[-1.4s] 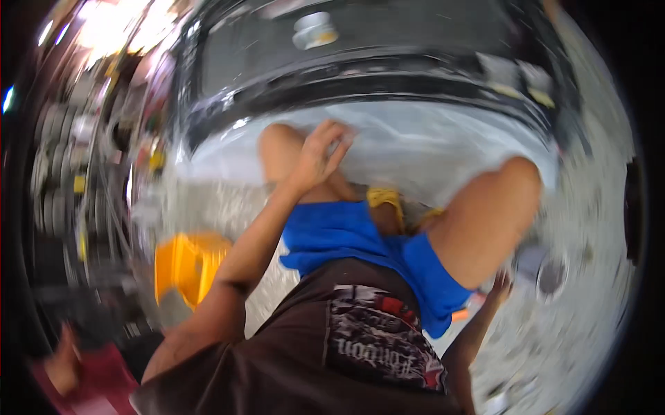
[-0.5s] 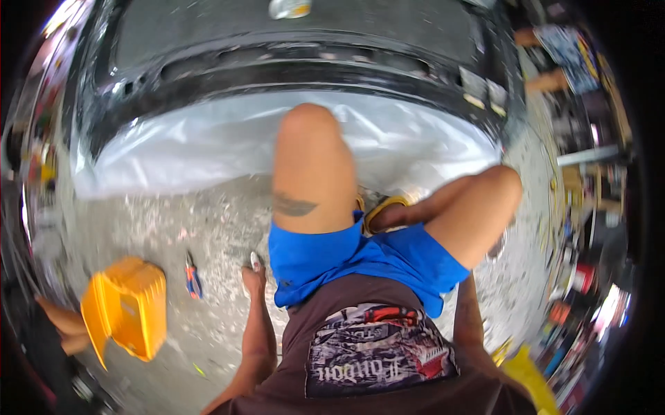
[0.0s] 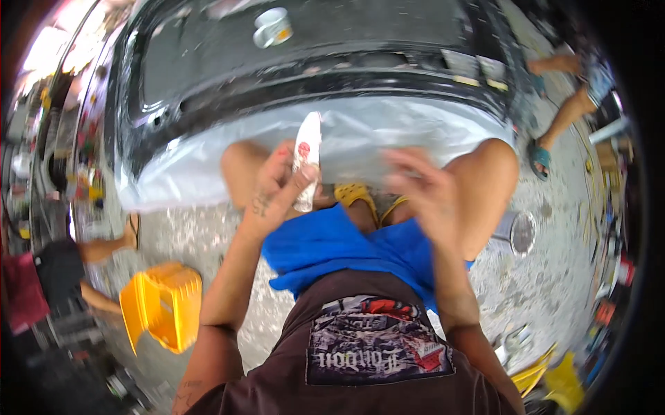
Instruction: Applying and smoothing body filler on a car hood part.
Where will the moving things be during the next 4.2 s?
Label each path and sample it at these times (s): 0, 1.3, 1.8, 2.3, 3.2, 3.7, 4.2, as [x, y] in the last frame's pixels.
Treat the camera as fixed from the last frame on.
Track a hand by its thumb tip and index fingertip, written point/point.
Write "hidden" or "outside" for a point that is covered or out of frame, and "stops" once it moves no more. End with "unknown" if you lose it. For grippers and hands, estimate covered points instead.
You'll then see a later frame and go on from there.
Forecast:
white knife-shaped blade with red stains: [306, 158] [380, 134] [434, 32] stops
left hand: [308, 169]/[308, 153] [370, 151]/[368, 142] [428, 41]/[428, 31] [416, 21]/[418, 16] [376, 86]/[376, 101] [470, 111]/[464, 123] [480, 338]/[469, 342]
right hand: [407, 178]/[403, 156] [381, 196]/[383, 204] [402, 200]/[399, 178] [419, 160]/[423, 160] unknown

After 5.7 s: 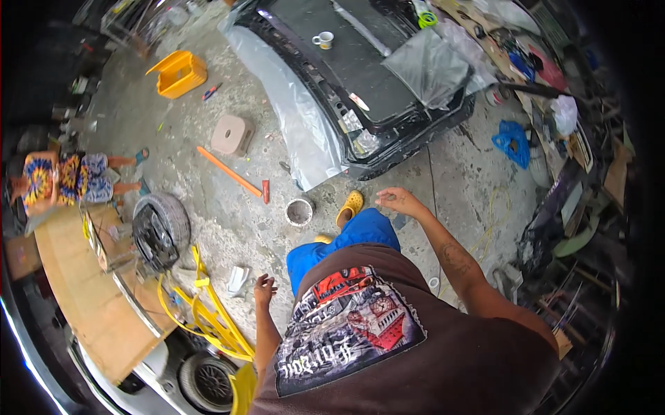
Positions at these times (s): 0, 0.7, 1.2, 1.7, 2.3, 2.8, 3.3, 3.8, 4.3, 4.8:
wide metal scraper with yellowish grip: [350, 120] [350, 120] [350, 120] [350, 120] [344, 129] [382, 106] stops
left hand: [272, 276]/[266, 272] [335, 253]/[330, 250] [332, 151]/[327, 141] [321, 114]/[327, 104] [340, 134]/[335, 136] [336, 132]/[334, 128] [324, 120]/[328, 109] [324, 117]/[332, 112] [319, 117]/[326, 116] [318, 117]/[325, 116]
right hand: [376, 203]/[376, 195] [408, 139]/[406, 127] [388, 99]/[378, 83] [383, 102]/[370, 84] [357, 130]/[357, 124] [388, 101]/[389, 100] [353, 128]/[355, 124] [332, 131]/[341, 124] [330, 134]/[339, 126] [326, 130]/[336, 124]

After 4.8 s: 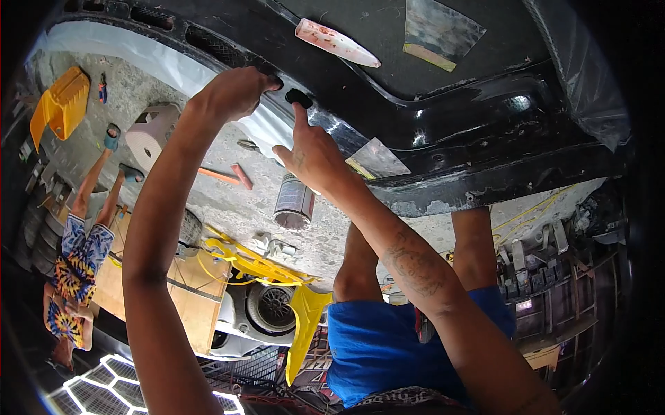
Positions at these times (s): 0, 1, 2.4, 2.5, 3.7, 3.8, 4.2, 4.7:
white knife-shaped blade with red stains: [337, 43] [337, 43] [337, 43] [337, 43] [348, 42] [284, 11] [171, 121] [196, 109]
left hand: [252, 99]/[271, 83] [257, 104]/[274, 84] [266, 96]/[274, 92] [266, 99]/[272, 93] [315, 49]/[322, 21] [261, 50]/[251, 14] [173, 149]/[160, 131] [192, 134]/[181, 112]
right hand: [279, 153]/[302, 105] [283, 145]/[300, 111] [407, 217]/[408, 199] [406, 216]/[407, 197] [271, 156]/[279, 116] [254, 152]/[262, 123] [244, 156]/[258, 140] [240, 158]/[256, 142]

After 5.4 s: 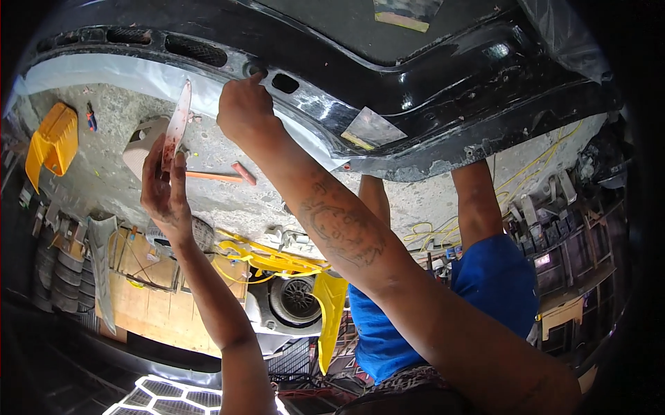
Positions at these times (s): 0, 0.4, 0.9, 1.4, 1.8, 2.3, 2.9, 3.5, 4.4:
white knife-shaped blade with red stains: [177, 127] [168, 121] [265, 71] [276, 79] [174, 131] [194, 181] [369, 248] [439, 195] [409, 8]
left hand: [177, 157]/[162, 139] [167, 152]/[151, 132] [256, 83]/[272, 70] [269, 87]/[280, 78] [157, 159]/[157, 139] [179, 214]/[188, 196] [351, 265]/[363, 260] [427, 223]/[442, 217] [428, 34]/[405, 26]
right hand: [228, 111]/[238, 101] [235, 101]/[236, 95] [211, 76]/[210, 64] [215, 82]/[220, 67] [236, 95]/[234, 96] [242, 101]/[241, 97] [226, 114]/[248, 105] [201, 72]/[250, 88] outside

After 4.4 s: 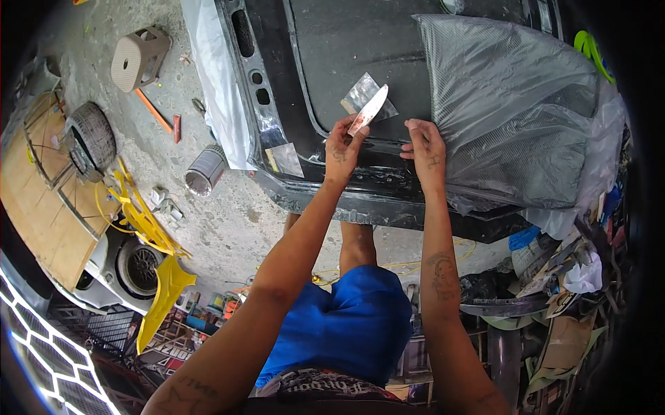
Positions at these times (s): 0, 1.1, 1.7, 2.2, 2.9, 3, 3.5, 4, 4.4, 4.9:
wide metal scraper with yellowish grip: [366, 99] [366, 99] [366, 99] [366, 99] [366, 99] [366, 99] [370, 93] [141, 177] [197, 193] [264, 169]
left hand: [364, 129]/[357, 117] [344, 166]/[336, 159] [213, 199]/[213, 195] [201, 165]/[205, 160] [261, 73]/[267, 63] [328, 73]/[325, 64] [379, 85]/[356, 58] [134, 165]/[125, 158] [197, 186]/[195, 180] [178, 127]/[175, 125]
right hand: [412, 123]/[412, 124] [400, 158]/[404, 155] [296, 182]/[302, 159] [295, 196]/[308, 182] [289, 168]/[314, 161] [288, 165]/[311, 159] [302, 154]/[317, 150] [297, 151]/[305, 145] [219, 181]/[219, 173] [276, 158]/[278, 153]

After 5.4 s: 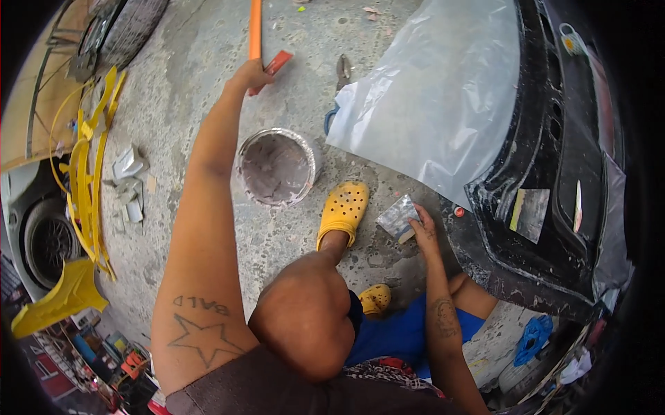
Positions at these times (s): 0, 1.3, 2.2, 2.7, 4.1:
wide metal scraper with yellowish grip: [399, 219] [337, 217] [348, 216] [346, 215] [357, 213]
red hardener tube: [273, 68] [230, 161] stops
filler-coated stirring stick: hidden [299, 173] hidden hidden [264, 174]
left hand: [268, 85]/[259, 77] [284, 164]/[281, 166] [283, 165]/[287, 163] [291, 166]/[290, 166] [235, 188]/[245, 176]
right hand: [408, 218]/[410, 205] [309, 180]/[322, 152] [314, 176]/[323, 151] [313, 176]/[324, 152] [358, 178]/[349, 185]

